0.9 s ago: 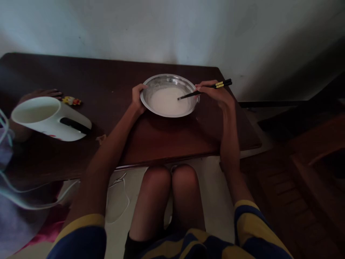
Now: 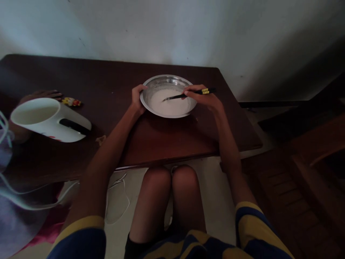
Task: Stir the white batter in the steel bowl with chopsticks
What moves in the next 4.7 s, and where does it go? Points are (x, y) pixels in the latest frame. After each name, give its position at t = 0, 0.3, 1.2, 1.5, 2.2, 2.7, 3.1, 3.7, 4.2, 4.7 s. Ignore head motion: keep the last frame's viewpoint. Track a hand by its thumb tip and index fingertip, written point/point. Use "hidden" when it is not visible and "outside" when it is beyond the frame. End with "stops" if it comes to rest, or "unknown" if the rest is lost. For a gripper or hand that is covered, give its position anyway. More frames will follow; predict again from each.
black chopsticks with yellow bands: (191, 94) (188, 98) (208, 88) (190, 92) (192, 97) (194, 91) (199, 90) (206, 90) (200, 93) (193, 95)
right hand: (185, 92)/(188, 97) (183, 95)/(187, 99) (192, 89)/(194, 96) (187, 92)/(188, 96) (187, 94)/(186, 99) (185, 90)/(188, 97) (190, 90)/(191, 96) (193, 90)/(195, 96) unknown

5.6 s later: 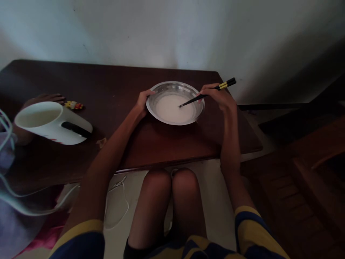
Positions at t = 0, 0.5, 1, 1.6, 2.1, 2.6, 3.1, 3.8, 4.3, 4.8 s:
black chopsticks with yellow bands: (208, 93) (199, 98) (203, 94) (198, 100) (200, 95) (206, 95) (196, 99) (206, 95) (202, 98) (194, 97)
right hand: (195, 93)/(196, 99) (191, 96)/(192, 102) (195, 95)/(195, 101) (191, 97)/(192, 104) (192, 94)/(194, 100) (195, 95)/(194, 101) (189, 97)/(190, 103) (195, 95)/(195, 102) (189, 95)/(193, 101) (189, 96)/(191, 101)

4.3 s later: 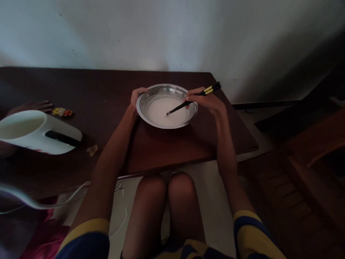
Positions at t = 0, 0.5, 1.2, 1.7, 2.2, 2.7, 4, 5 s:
black chopsticks with yellow bands: (195, 99) (186, 99) (185, 101) (199, 92) (194, 98) (186, 97) (185, 100) (183, 101)

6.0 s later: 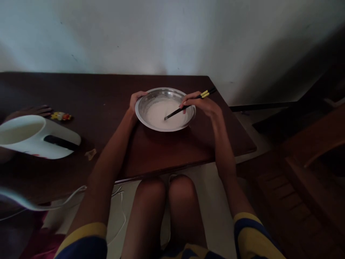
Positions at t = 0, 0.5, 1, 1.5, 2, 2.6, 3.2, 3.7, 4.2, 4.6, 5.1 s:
black chopsticks with yellow bands: (191, 104) (186, 100) (195, 100) (190, 99) (194, 101) (191, 99) (191, 99) (198, 95) (185, 101) (199, 95) (187, 100)
right hand: (181, 101)/(181, 105) (182, 100)/(182, 104) (182, 100)/(183, 104) (180, 99)/(183, 103) (181, 100)/(183, 104) (180, 99)/(182, 104) (181, 98)/(182, 103) (188, 94)/(189, 101) (175, 101)/(177, 106) (189, 94)/(189, 101) (179, 101)/(180, 103)

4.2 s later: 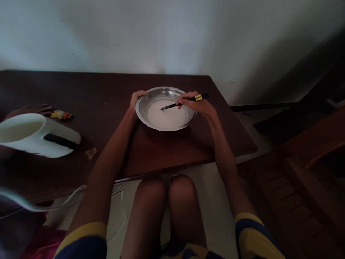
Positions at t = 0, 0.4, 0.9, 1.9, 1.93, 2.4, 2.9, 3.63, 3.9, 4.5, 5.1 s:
black chopsticks with yellow bands: (186, 101) (200, 95) (188, 100) (199, 96) (196, 97) (200, 95) (189, 97) (189, 96) (188, 97) (198, 97) (196, 97)
right hand: (176, 101)/(178, 106) (189, 95)/(190, 101) (179, 101)/(181, 103) (186, 88)/(189, 101) (183, 89)/(187, 102) (186, 86)/(190, 99) (181, 92)/(186, 100) (177, 92)/(186, 99) (177, 94)/(184, 101) (190, 97)/(192, 101) (189, 97)/(190, 100)

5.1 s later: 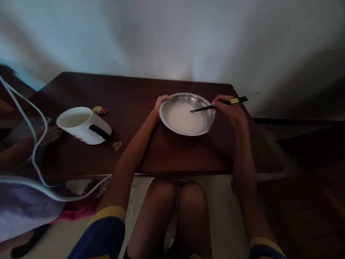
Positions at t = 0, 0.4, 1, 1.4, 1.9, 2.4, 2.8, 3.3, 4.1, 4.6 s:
black chopsticks with yellow bands: (219, 104) (204, 108) (212, 105) (205, 109) (202, 110) (206, 108) (203, 110) (210, 108) (203, 110) (210, 108)
right hand: (211, 104)/(212, 106) (198, 105)/(201, 109) (205, 103)/(205, 107) (198, 106)/(199, 110) (198, 107)/(199, 109) (199, 108)/(200, 111) (198, 112)/(199, 112) (203, 109)/(205, 111) (197, 111)/(199, 114) (202, 108)/(205, 112)

